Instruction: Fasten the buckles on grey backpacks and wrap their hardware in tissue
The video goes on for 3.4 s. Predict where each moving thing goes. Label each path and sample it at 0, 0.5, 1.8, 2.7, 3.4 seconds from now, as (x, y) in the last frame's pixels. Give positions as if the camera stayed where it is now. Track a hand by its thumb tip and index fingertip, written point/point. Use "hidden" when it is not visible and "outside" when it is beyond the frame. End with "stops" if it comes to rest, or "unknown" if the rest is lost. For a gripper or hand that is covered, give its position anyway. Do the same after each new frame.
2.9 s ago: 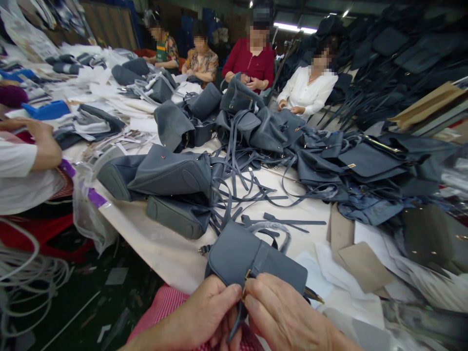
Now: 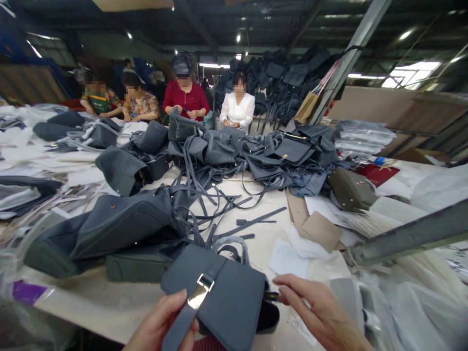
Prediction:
grey backpack with gold buckle: (219, 292) (233, 276) (237, 288) (240, 296) (240, 291)
left hand: (185, 290)/(195, 322) (219, 258)/(226, 251) (208, 311)/(216, 309) unknown
right hand: (285, 290)/(275, 290) (242, 313)/(239, 299) (227, 277)/(227, 287) (282, 305)/(272, 300) (283, 321)/(282, 332)

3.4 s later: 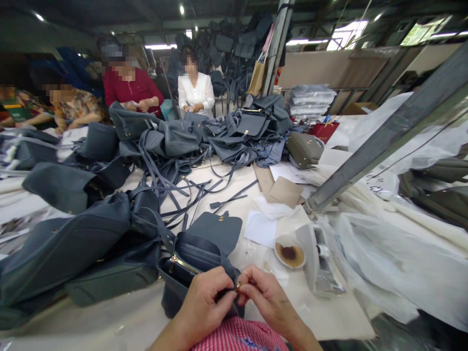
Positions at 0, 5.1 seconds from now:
grey backpack with gold buckle: (199, 273) (69, 191)
grey backpack with gold buckle: (73, 185) (215, 253)
right hand: (238, 284)/(240, 293) (186, 276)/(195, 248)

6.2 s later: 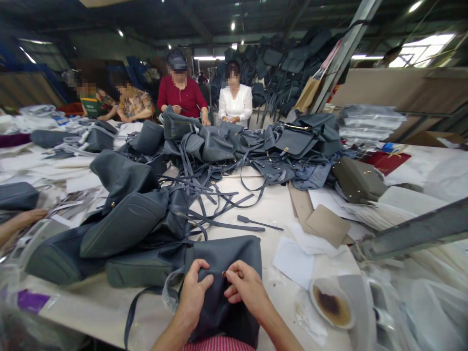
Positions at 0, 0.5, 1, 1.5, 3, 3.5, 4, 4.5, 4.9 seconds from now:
grey backpack with gold buckle: (223, 288) (222, 285) (239, 287) (235, 284) (240, 287) (242, 287) (243, 286) (236, 282) (232, 284)
left hand: (210, 278)/(207, 270) (210, 278)/(209, 270) (254, 334)/(254, 321) (227, 296)/(236, 275) (226, 245)/(226, 254) (223, 275)/(229, 252) (206, 243)/(206, 251) (203, 264)/(206, 255) (216, 280)/(221, 275)
right hand: (224, 269)/(228, 276) (229, 279)/(235, 289) (273, 260)/(265, 255) (225, 246)/(225, 245) (240, 286)/(228, 277) (238, 289)/(235, 295) (245, 291)/(242, 274) (223, 300)/(216, 272) (224, 310)/(218, 290)

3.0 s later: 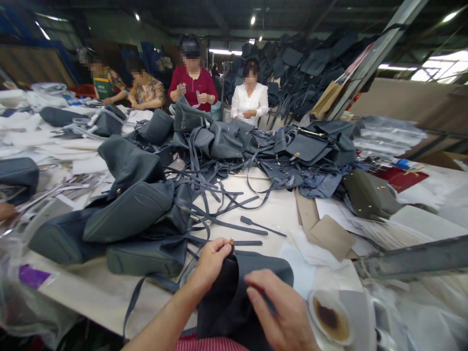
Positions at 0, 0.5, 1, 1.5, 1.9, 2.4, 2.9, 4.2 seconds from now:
grey backpack with gold buckle: (245, 292) (243, 291) (246, 291) (241, 287) (237, 288) (238, 290) (237, 285) (237, 285)
left hand: (231, 246)/(230, 256) (225, 277)/(233, 254) (212, 243)/(209, 250) (208, 264)/(212, 256) (221, 282)/(226, 278) (225, 276)/(229, 286) (222, 283)/(228, 292) (211, 293)/(212, 298)
right hand: (246, 292)/(234, 281) (238, 292)/(235, 298) (247, 296)/(244, 278) (228, 305)/(221, 274) (227, 314)/(221, 293) (234, 323)/(226, 305) (233, 308)/(230, 297) (229, 306)/(224, 295)

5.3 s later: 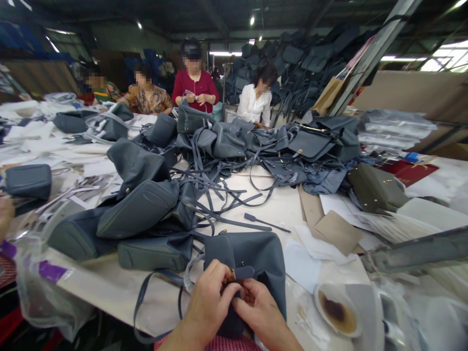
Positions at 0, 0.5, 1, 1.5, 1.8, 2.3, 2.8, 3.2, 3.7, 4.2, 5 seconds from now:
grey backpack with gold buckle: (244, 276) (239, 272) (237, 270) (235, 271) (235, 271) (236, 270) (237, 270) (237, 270) (236, 272) stops
left hand: (229, 281)/(231, 290) (222, 278)/(228, 288) (212, 284)/(214, 294) (211, 288)/(216, 297) (207, 298)/(214, 303) (190, 299)/(196, 284) (211, 297)/(213, 301) (215, 295)/(219, 304) (213, 298)/(222, 298) (210, 299)/(219, 298) (209, 298)/(214, 309)
right hand: (231, 300)/(228, 294) (230, 278)/(225, 290) (229, 263)/(219, 282) (221, 284)/(212, 294) (221, 282)/(210, 292) (222, 285)/(208, 293) (226, 285)/(212, 295) (224, 287)/(214, 300) (221, 293)/(212, 306) (219, 291)/(212, 306) (217, 296)/(209, 311)

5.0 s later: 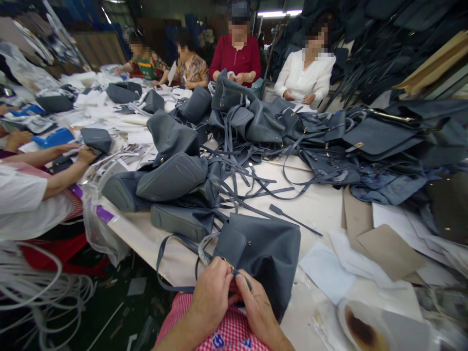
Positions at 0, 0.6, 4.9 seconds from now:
grey backpack with gold buckle: (256, 258) (251, 260) (180, 164)
left hand: (227, 272)/(231, 283) (211, 272)/(211, 282) (252, 252)/(246, 238)

